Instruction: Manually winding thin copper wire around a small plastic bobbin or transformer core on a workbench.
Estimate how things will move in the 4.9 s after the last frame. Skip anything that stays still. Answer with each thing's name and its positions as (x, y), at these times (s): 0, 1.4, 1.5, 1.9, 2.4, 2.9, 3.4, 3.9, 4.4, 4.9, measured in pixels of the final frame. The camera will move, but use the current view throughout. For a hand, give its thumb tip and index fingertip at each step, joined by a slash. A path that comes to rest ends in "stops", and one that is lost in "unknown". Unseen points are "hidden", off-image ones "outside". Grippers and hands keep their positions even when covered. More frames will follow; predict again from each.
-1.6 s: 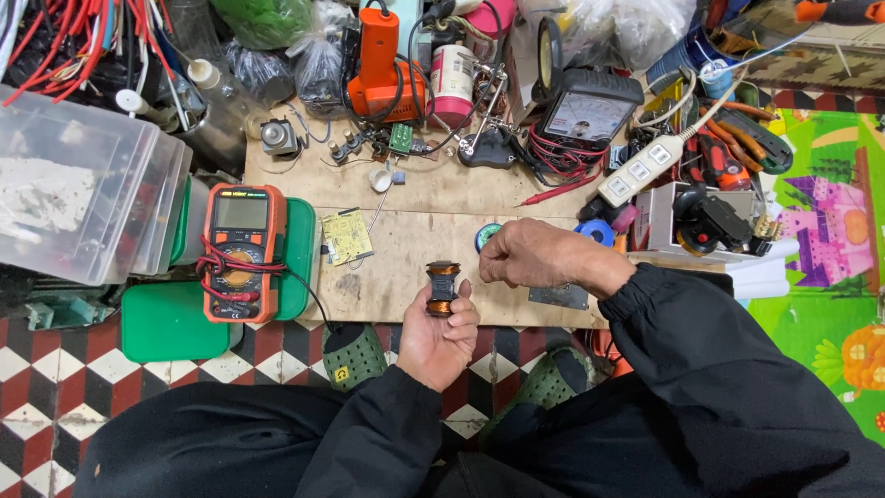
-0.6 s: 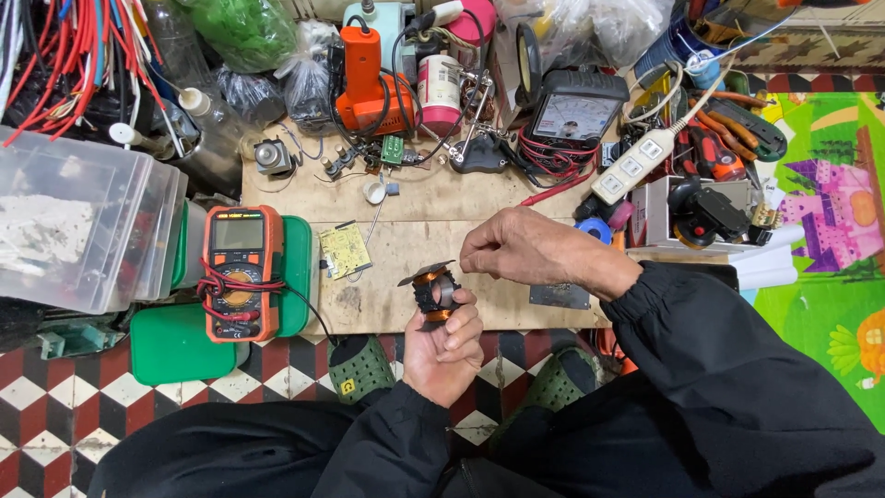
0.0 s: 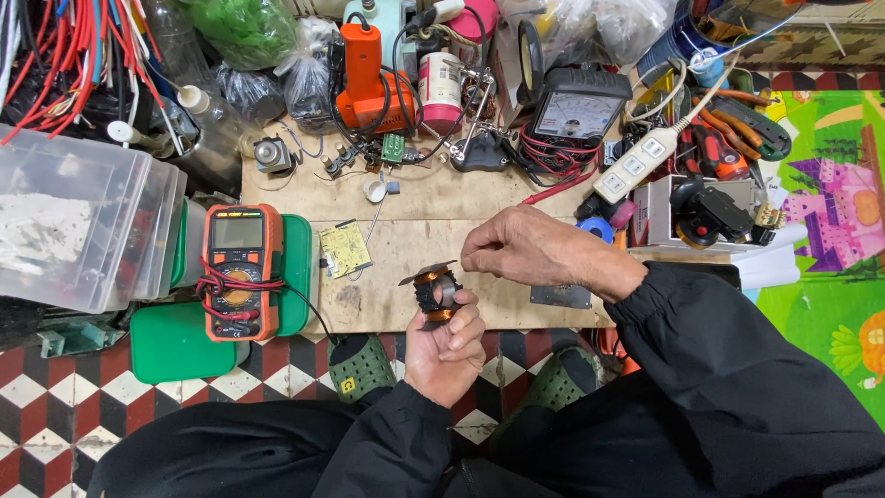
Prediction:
black plastic bobbin with copper windings: (436, 293) (471, 318) (475, 320) (474, 318) (459, 306) (447, 293) (437, 280) (430, 277) (436, 277) (443, 279)
left hand: (433, 294)/(454, 295) (454, 288)/(480, 330) (460, 294)/(474, 326) (476, 302)/(473, 319) (465, 294)/(458, 311) (453, 289)/(444, 293) (445, 288)/(436, 282) (427, 282)/(427, 280) (424, 276)/(434, 274) (420, 275)/(441, 274)
right hand: (471, 263)/(487, 278) (484, 268)/(488, 282) (483, 265)/(490, 278) (484, 263)/(492, 274) (483, 274)/(500, 280) (484, 288)/(504, 290) (483, 289)/(502, 294) (488, 289)/(505, 296) (490, 283)/(502, 296) (492, 282)/(505, 293)

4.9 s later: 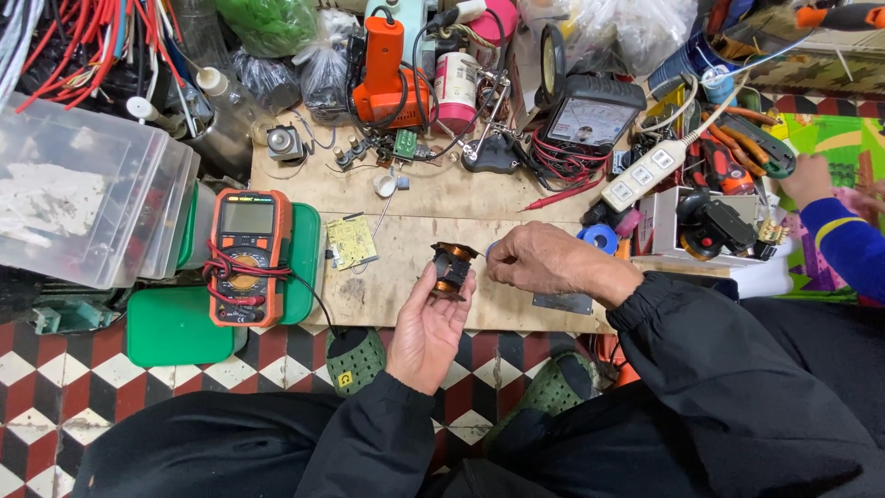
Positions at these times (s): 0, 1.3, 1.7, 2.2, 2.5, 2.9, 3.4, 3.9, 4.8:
black plastic bobbin with copper windings: (451, 270) (484, 301) (470, 290) (454, 276) (453, 276) (447, 277) (447, 275) (440, 274) (435, 278)
left hand: (429, 264)/(448, 265) (488, 326)/(486, 286) (473, 314)/(467, 278) (450, 301)/(450, 276) (453, 302)/(448, 278) (454, 299)/(442, 282) (464, 292)/(442, 288) (454, 284)/(429, 271) (435, 267)/(431, 266)
right hand: (500, 275)/(512, 288) (497, 258)/(501, 268) (493, 265)/(507, 274) (490, 270)/(503, 279) (486, 275)/(499, 285) (487, 270)/(493, 281) (478, 277)/(473, 289) (476, 275)/(470, 284) (469, 297)/(464, 306)

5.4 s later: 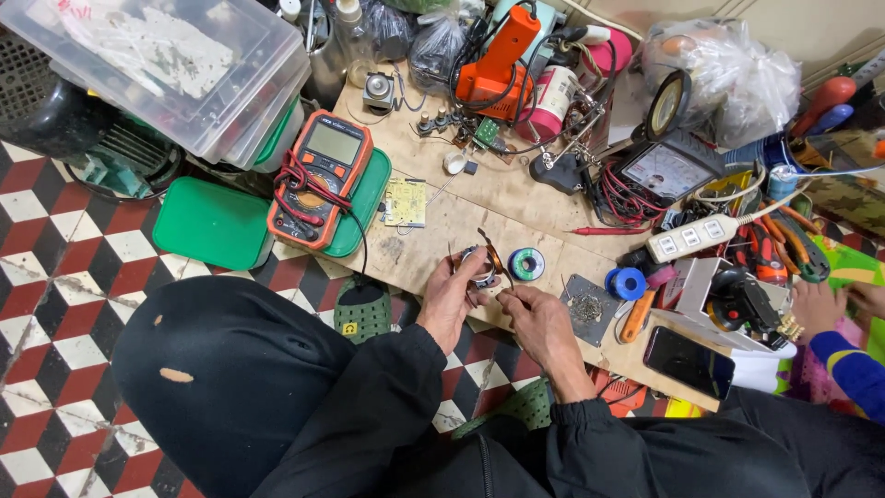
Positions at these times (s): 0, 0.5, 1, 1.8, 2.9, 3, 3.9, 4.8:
black plastic bobbin with copper windings: (478, 268) (482, 303) (491, 326) (488, 322) (469, 293) (469, 293) (468, 286) (468, 280)
left hand: (483, 249)/(476, 256) (497, 272)/(488, 286) (506, 306)/(504, 310) (509, 319)/(500, 309) (484, 283)/(473, 274) (485, 283)/(473, 274) (479, 275)/(467, 269) (475, 268)/(462, 266)
right hand: (503, 299)/(497, 305) (509, 283)/(498, 275) (514, 282)/(506, 273) (515, 279)/(507, 269) (514, 295)/(505, 291) (512, 295)/(501, 293) (504, 307)/(496, 309) (500, 321)/(490, 322)

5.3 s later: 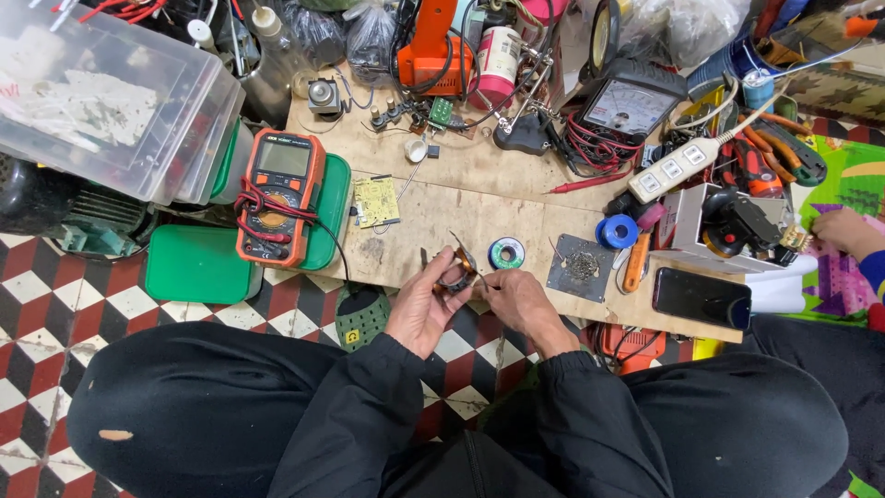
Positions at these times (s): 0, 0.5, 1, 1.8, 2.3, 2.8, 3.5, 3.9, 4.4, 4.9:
black plastic bobbin with copper windings: (455, 273) (456, 282) (450, 275) (475, 298) (474, 301) (465, 287) (453, 275) (449, 272) (447, 270) (443, 267)
left hand: (451, 250)/(450, 258) (455, 254)/(457, 266) (451, 250)/(451, 259) (483, 279)/(476, 285) (486, 289)/(477, 286) (480, 287)/(470, 272) (463, 269)/(454, 258) (461, 262)/(451, 252) (455, 257)/(445, 250) (445, 252)/(438, 248)
right hand: (486, 292)/(476, 298) (487, 279)/(475, 280) (486, 282)/(475, 281) (484, 267)/(472, 265) (490, 254)/(480, 249) (493, 258)/(482, 253) (494, 274)/(486, 274) (490, 277)/(482, 278) (487, 279)/(476, 280) (483, 281)/(476, 287)

